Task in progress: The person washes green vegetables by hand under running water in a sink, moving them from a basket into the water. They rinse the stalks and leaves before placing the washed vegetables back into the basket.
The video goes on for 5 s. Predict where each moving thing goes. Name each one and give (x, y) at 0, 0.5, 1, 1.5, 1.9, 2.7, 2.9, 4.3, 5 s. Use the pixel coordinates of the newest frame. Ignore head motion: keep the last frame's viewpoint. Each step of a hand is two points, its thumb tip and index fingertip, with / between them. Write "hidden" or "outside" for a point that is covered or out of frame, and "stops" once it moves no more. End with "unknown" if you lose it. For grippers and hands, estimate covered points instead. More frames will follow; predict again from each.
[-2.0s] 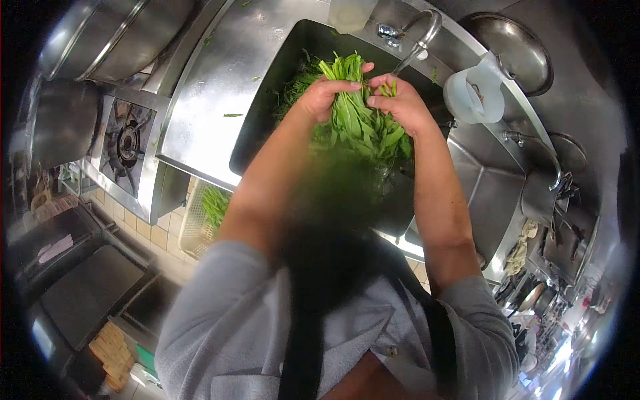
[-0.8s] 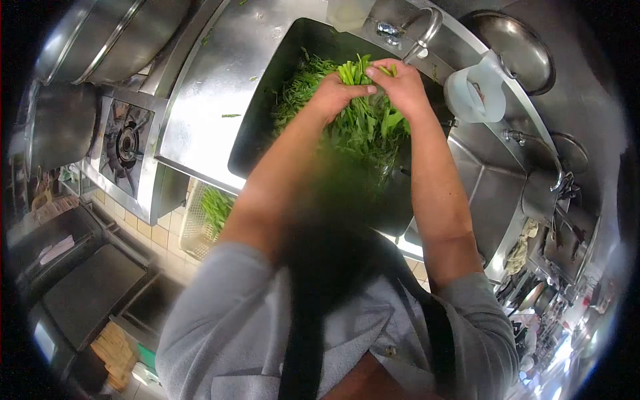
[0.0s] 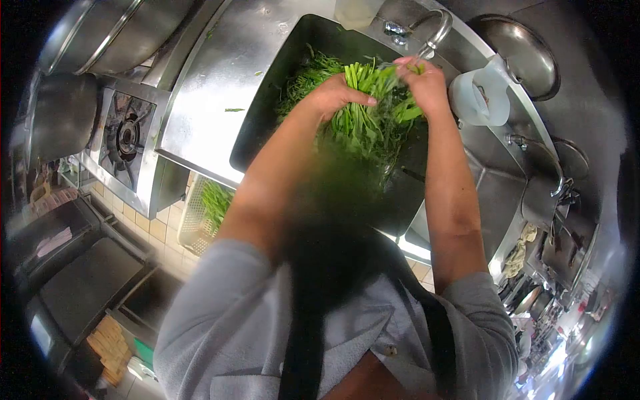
bunch of leafy green stalks: (370, 103) (369, 103) (368, 103) (374, 102) (374, 106) (370, 91) (378, 91) (379, 101) (380, 94)
left hand: (376, 101)/(377, 82) (371, 100)/(369, 83) (370, 85)/(365, 76) (375, 88)/(366, 81) (364, 94)/(357, 86) (370, 67)/(369, 55) (387, 65)/(387, 56) (374, 81)/(374, 71) (388, 61)/(386, 55)
right hand: (393, 71)/(391, 64) (407, 56)/(405, 56) (396, 63)/(394, 63) (378, 55)/(384, 57) (374, 63)/(380, 65) (392, 61)/(392, 56) (395, 59)/(396, 54) (416, 51)/(410, 48) (395, 63)/(390, 67)

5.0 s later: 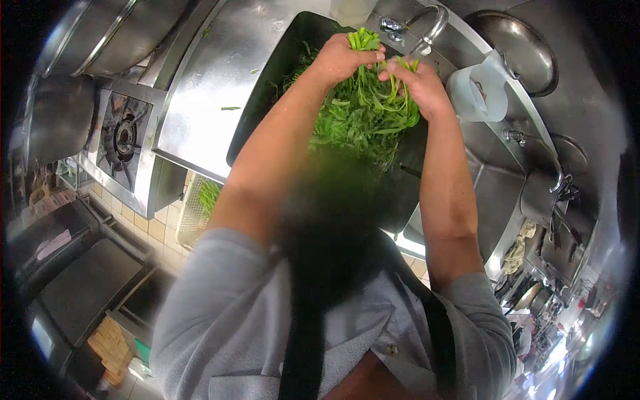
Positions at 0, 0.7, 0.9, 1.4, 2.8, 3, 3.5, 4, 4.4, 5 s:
bunch of leafy green stalks: (376, 90) (373, 97) (380, 100) (379, 99) (378, 106) (379, 103) (378, 91) (380, 91) (369, 94) (376, 99)
left hand: (384, 57)/(382, 51) (366, 59)/(361, 57) (376, 76)/(367, 60) (371, 77)/(364, 66) (384, 85)/(369, 69) (383, 88)/(369, 73) (389, 54)/(386, 51) (389, 51)/(385, 54) (372, 41)/(371, 40) (382, 64)/(378, 59)
right hand: (391, 59)/(386, 63) (431, 63)/(425, 63) (401, 61)/(399, 61) (412, 57)/(409, 56) (377, 63)/(383, 60) (389, 56)/(394, 52) (395, 52)/(390, 47) (394, 53)/(388, 56) (402, 69)/(403, 70) (385, 64)/(391, 66)

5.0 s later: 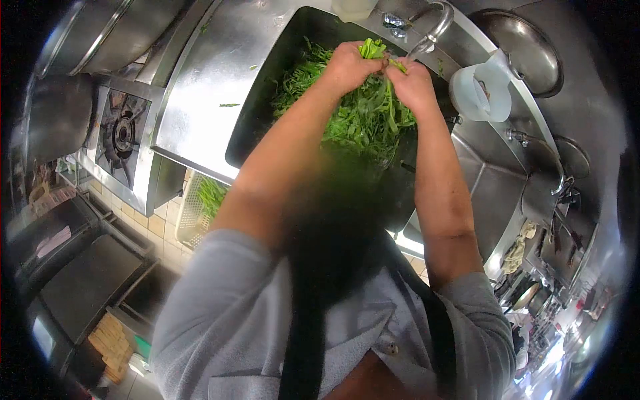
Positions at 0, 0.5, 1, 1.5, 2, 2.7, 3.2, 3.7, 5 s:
bunch of leafy green stalks: (378, 97) (379, 98) (380, 98) (384, 87) (377, 94) (382, 107) (396, 87) (379, 104) (395, 77)
left hand: (385, 61)/(381, 56) (382, 63)/(375, 57) (376, 69)/(368, 57) (390, 51)/(389, 43) (389, 53)/(381, 49) (388, 80)/(377, 63) (364, 100)/(357, 84) (372, 90)/(360, 70) (361, 89)/(349, 69)
right hand: (387, 61)/(394, 63) (419, 54)/(414, 58) (412, 53)/(408, 51) (399, 45)/(397, 44) (386, 62)/(392, 59) (379, 59)/(386, 58) (437, 43)/(435, 45) (375, 52)/(375, 53) (439, 38)/(429, 37)

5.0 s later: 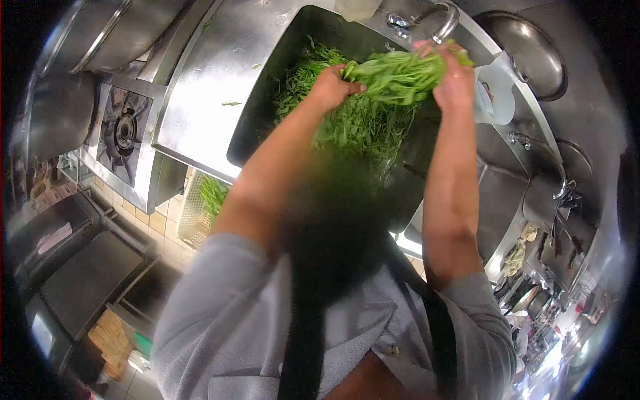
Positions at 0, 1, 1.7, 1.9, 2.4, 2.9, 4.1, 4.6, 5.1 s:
bunch of leafy green stalks: (398, 78) (391, 118) (406, 117) (414, 122) (393, 120) (382, 99) (376, 95) (384, 107) (385, 91)
left hand: (364, 89)/(352, 69) (393, 74)/(384, 52) (380, 62)/(379, 43) (349, 93)/(328, 66) (385, 74)/(387, 72) (352, 66)/(349, 69) (377, 46)/(374, 49) (383, 75)/(374, 63) (390, 51)/(387, 47)
right hand: (443, 40)/(433, 38) (392, 110)/(393, 104) (409, 114)/(410, 108) (412, 114)/(413, 107) (402, 94)/(412, 88) (405, 54)/(405, 52) (401, 62)/(399, 62) (371, 61)/(380, 59) (396, 54)/(394, 48)

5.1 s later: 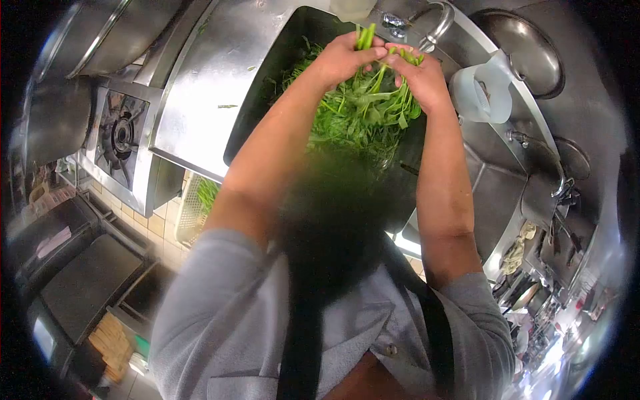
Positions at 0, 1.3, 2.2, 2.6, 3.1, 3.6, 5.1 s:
bunch of leafy green stalks: (380, 92) (389, 103) (385, 102) (382, 107) (386, 110) (400, 93) (183, 242)
left hand: (385, 52)/(382, 47) (349, 52)/(344, 54) (379, 59)/(379, 52) (388, 67)/(383, 64) (378, 75)/(372, 72) (366, 73)/(364, 78) (182, 221)/(180, 223)
right hand: (391, 55)/(389, 48) (427, 68)/(421, 67) (394, 60)/(390, 62) (387, 71)/(388, 76) (385, 61)/(385, 63) (429, 54)/(428, 55) (411, 149)/(408, 145)

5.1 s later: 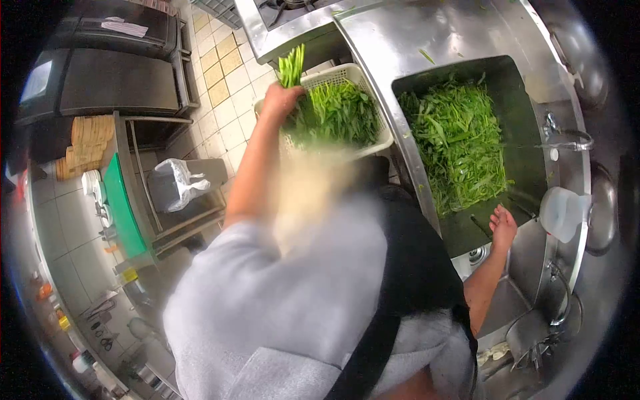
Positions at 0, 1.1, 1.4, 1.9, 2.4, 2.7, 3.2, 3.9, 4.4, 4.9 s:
bunch of leafy green stalks: (296, 98) (352, 88) (352, 88) hidden hidden hidden hidden hidden hidden hidden
bunch of leafy green stalks: hidden hidden hidden hidden hidden hidden (467, 111) (490, 118) (478, 114) (515, 131)
left hand: (302, 88)/(293, 89) (371, 68)/(344, 41) (441, 72)/(428, 31) (437, 67)/(429, 30) unknown
right hand: (501, 208)/(499, 204) (522, 204)/(525, 202) (535, 118)/(531, 114) (459, 106)/(463, 96) (486, 96)/(486, 93) (485, 99)/(488, 102) (473, 103)/(473, 96) (496, 113)/(500, 114) (485, 121)/(485, 110) (523, 132)/(526, 126)

